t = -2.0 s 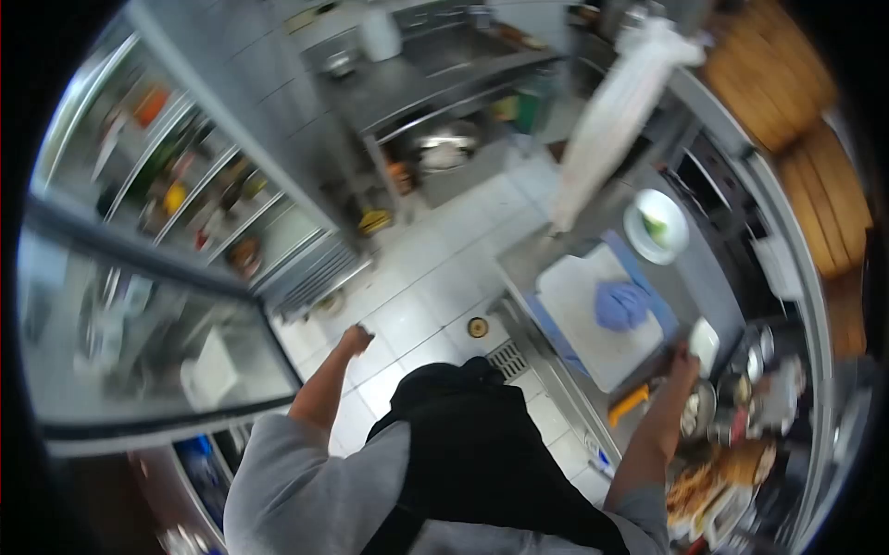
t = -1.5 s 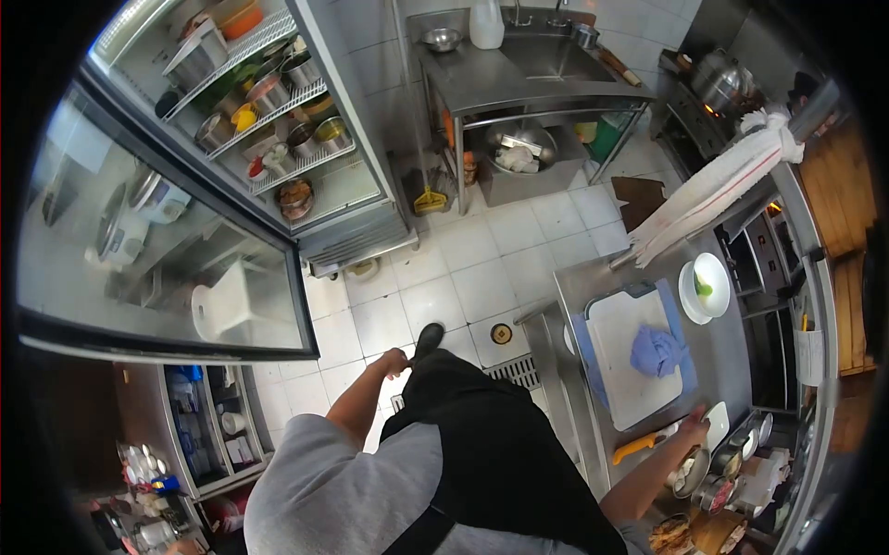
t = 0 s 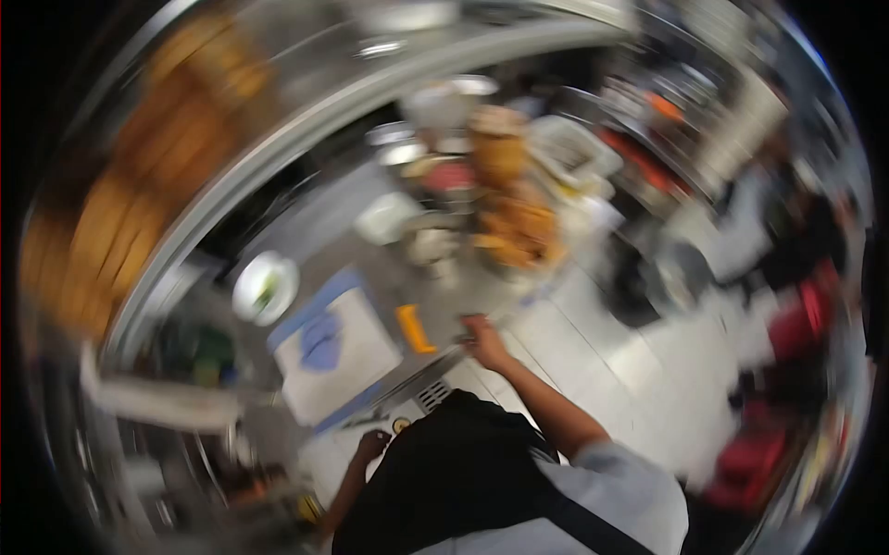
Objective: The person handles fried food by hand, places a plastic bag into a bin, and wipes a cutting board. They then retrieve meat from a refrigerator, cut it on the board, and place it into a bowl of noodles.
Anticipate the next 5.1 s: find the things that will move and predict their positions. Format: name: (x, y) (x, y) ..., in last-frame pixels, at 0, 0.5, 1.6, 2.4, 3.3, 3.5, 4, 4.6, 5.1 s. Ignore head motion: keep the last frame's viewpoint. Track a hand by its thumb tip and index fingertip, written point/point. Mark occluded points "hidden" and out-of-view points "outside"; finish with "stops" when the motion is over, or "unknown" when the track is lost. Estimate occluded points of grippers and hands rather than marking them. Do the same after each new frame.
chunk of cooked meat: hidden hidden hidden hidden hidden hidden hidden outside (381, 507)
left hand: (392, 434)/(386, 434) (390, 466)/(390, 472) outside outside outside outside outside outside (375, 510)/(361, 496)
right hand: (461, 339)/(464, 320) (406, 353)/(398, 345) (307, 443)/(274, 442) (295, 451)/(276, 439) (296, 446)/(275, 438) (295, 450)/(276, 441) (295, 453)/(276, 445) (301, 445)/(275, 442) (397, 454)/(388, 435)

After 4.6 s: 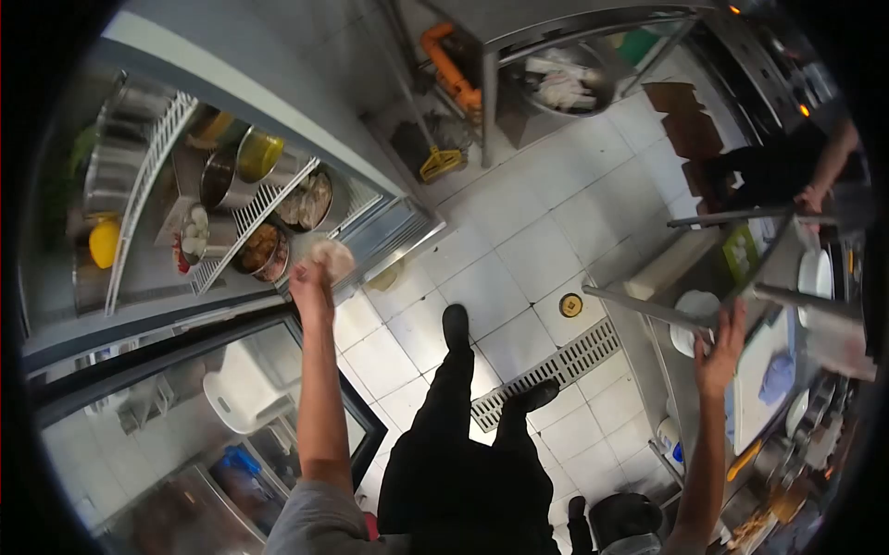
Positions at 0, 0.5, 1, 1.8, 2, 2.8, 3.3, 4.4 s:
crumpled blue cloth: (778, 377) (778, 377) (777, 377) (740, 473) stops
orange-handled knife: (758, 445) (758, 445) (758, 445) (758, 445) (762, 442) (751, 438) (755, 435) (757, 411)
chunk of cooked meat: (331, 259) (637, 476) (765, 405) (776, 401) (771, 401) stops
left hand: (319, 252)/(313, 250) (640, 476)/(654, 450) (778, 405)/(783, 381) (768, 402)/(783, 399) (764, 404)/(780, 394) (760, 409)/(778, 394) (761, 402)/(778, 386) (764, 399)/(779, 382)
right hand: (705, 330)/(726, 302) (685, 480)/(704, 473) (763, 413)/(792, 407) (746, 484)/(755, 487) (748, 456)/(757, 457) (735, 467)/(739, 463) (732, 473)/(739, 467) (745, 440)/(748, 436)

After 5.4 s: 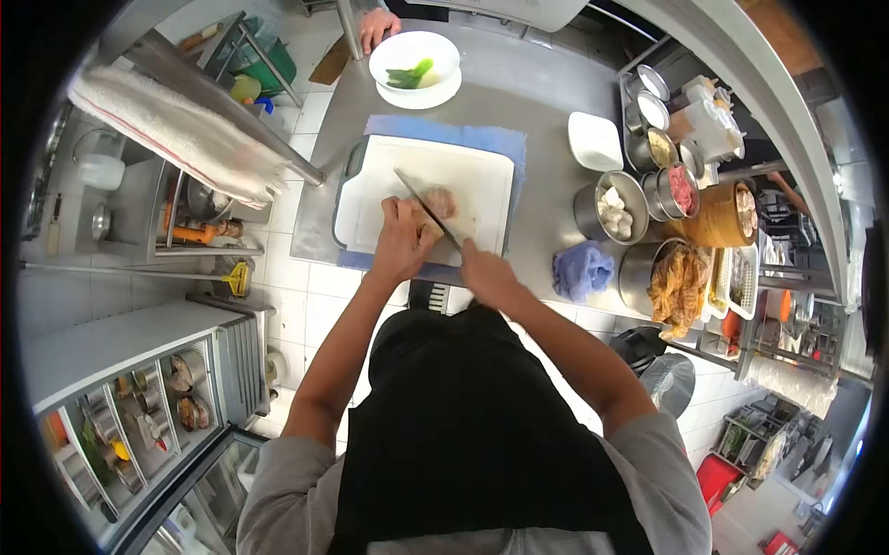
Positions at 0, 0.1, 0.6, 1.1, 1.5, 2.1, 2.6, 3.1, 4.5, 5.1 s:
orange-handled knife: (444, 229) (456, 226) (458, 247) (458, 248) (457, 250) (442, 235) (430, 215) (441, 227) (436, 231) (445, 218)
left hand: (433, 231)/(418, 205) (430, 236)/(414, 203) (420, 241)/(416, 205) (425, 236)/(418, 208) (424, 236)/(420, 207) (420, 233)/(417, 203) (422, 232)/(417, 205) (426, 235)/(415, 209) (421, 234)/(416, 207) (412, 241)/(406, 212)
right hand: (468, 257)/(473, 247) (479, 259)/(484, 251) (490, 285)/(491, 274) (485, 289)/(490, 276) (487, 296)/(491, 276) (471, 271)/(473, 262) (452, 249)/(456, 237) (469, 263)/(475, 252) (465, 267)/(466, 254) (457, 235)/(463, 231)

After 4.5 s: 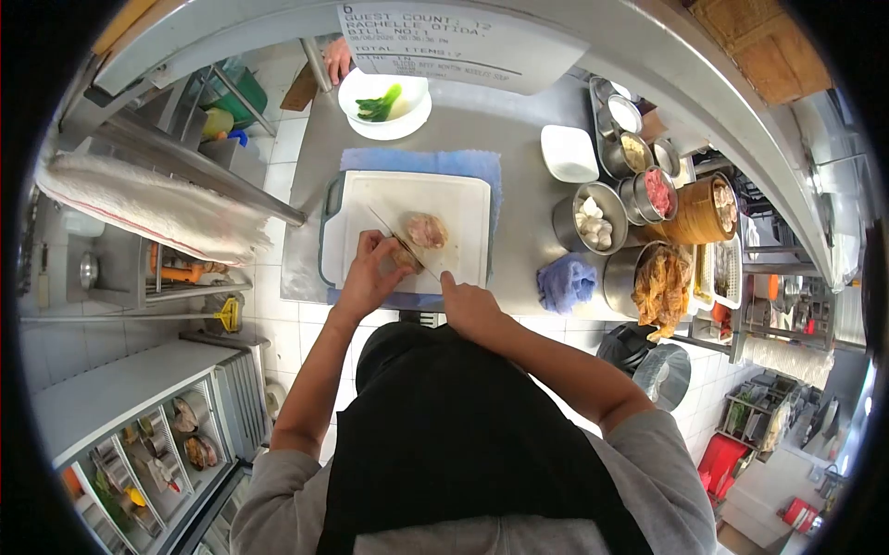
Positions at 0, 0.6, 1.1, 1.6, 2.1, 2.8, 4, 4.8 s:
orange-handled knife: (420, 262) (428, 249) (489, 223) (492, 235) (501, 248) stops
left hand: (406, 268)/(398, 243) (397, 277)/(389, 249) (319, 310)/(296, 289) (295, 449)/(290, 457) (176, 333)/(158, 305) (152, 477)/(150, 479) (144, 462)/(143, 460) (260, 387)/(278, 380)
right hand: (452, 296)/(452, 282) (440, 265)/(446, 259) (493, 253)/(502, 231) (494, 260)/(503, 235) (167, 218)/(173, 154) (201, 204)/(220, 173) (189, 191)/(198, 171) (330, 388)/(342, 344)

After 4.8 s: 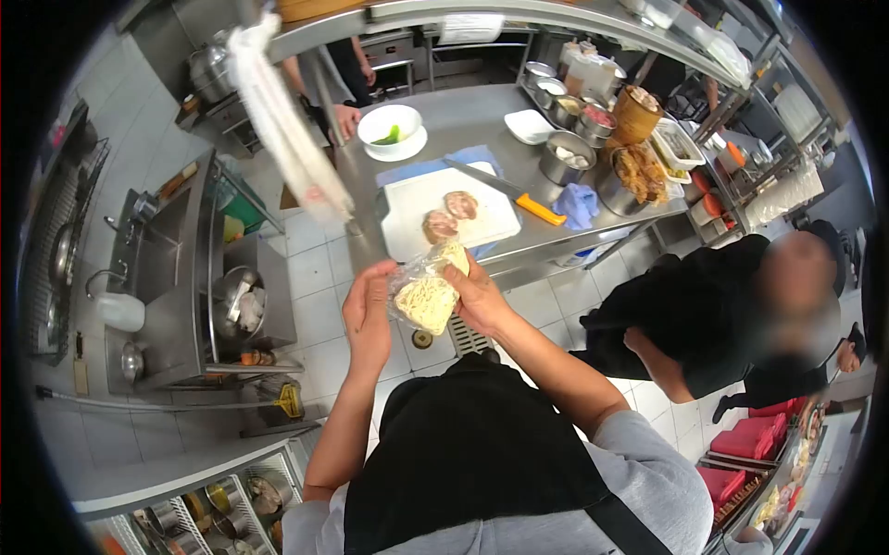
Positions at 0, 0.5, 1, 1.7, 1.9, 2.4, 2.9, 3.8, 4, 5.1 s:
thin meat slices: (461, 205) (461, 205) (461, 205) (461, 205) (461, 205) (461, 205) (461, 205) (461, 205) (461, 205) (430, 162)
clear plastic bag: (425, 287) (474, 245) (483, 116) (520, 254) (510, 204) hidden hidden (543, 164) (519, 172) (519, 172)
bundle of yellow noodles: (432, 293) (489, 256) (519, 124) (544, 269) (537, 210) hidden hidden (396, 135) stops
left hand: (383, 273)/(397, 269) (455, 208)/(465, 215) (378, 150)/(377, 146) (396, 127)/(390, 113) (394, 128)/(386, 115) (371, 118)/(362, 111) (370, 123)/(363, 117) (425, 183)/(414, 179) (439, 225)/(416, 217) (416, 154)/(420, 155)
right hand: (443, 264)/(439, 244) (507, 221)/(472, 228) (544, 110)/(522, 106) (564, 244)/(552, 241) (558, 187)/(548, 189) (414, 86)/(412, 81) (471, 72)/(468, 67) (559, 140)/(561, 142) (512, 211)/(518, 206) (451, 166)/(450, 143)

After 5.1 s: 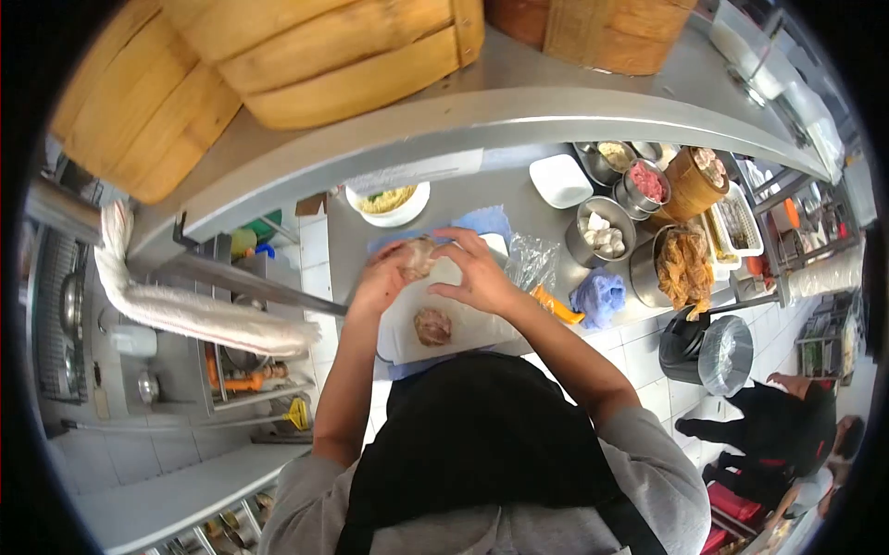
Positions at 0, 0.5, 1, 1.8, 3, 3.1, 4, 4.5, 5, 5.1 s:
chunk of cooked meat: (433, 326) (433, 326) (431, 325) (330, 455) hidden hidden hidden hidden hidden hidden
thin meat slices: (420, 257) (410, 221) (401, 184) hidden hidden hidden hidden hidden hidden hidden
clear plastic bag: (532, 264) (532, 264) (525, 264) (384, 426) (412, 491) (457, 490) hidden hidden (707, 413) (718, 406)
left hand: (404, 242)/(412, 236) (376, 197)/(373, 190) (452, 343)/(422, 304) (331, 450)/(330, 435) (412, 473)/(424, 465) (457, 462)/(463, 457) (629, 413)/(631, 410) (677, 460)/(672, 473) (705, 404)/(704, 406) (719, 400)/(716, 403)
right hand: (437, 283)/(437, 254) (556, 300)/(565, 282) (537, 268)/(542, 245) (385, 396)/(375, 386) (420, 491)/(411, 479) (466, 496)/(461, 483) (654, 478)/(676, 469) (670, 460)/(679, 460) (704, 415)/(715, 411) (712, 407)/(718, 405)

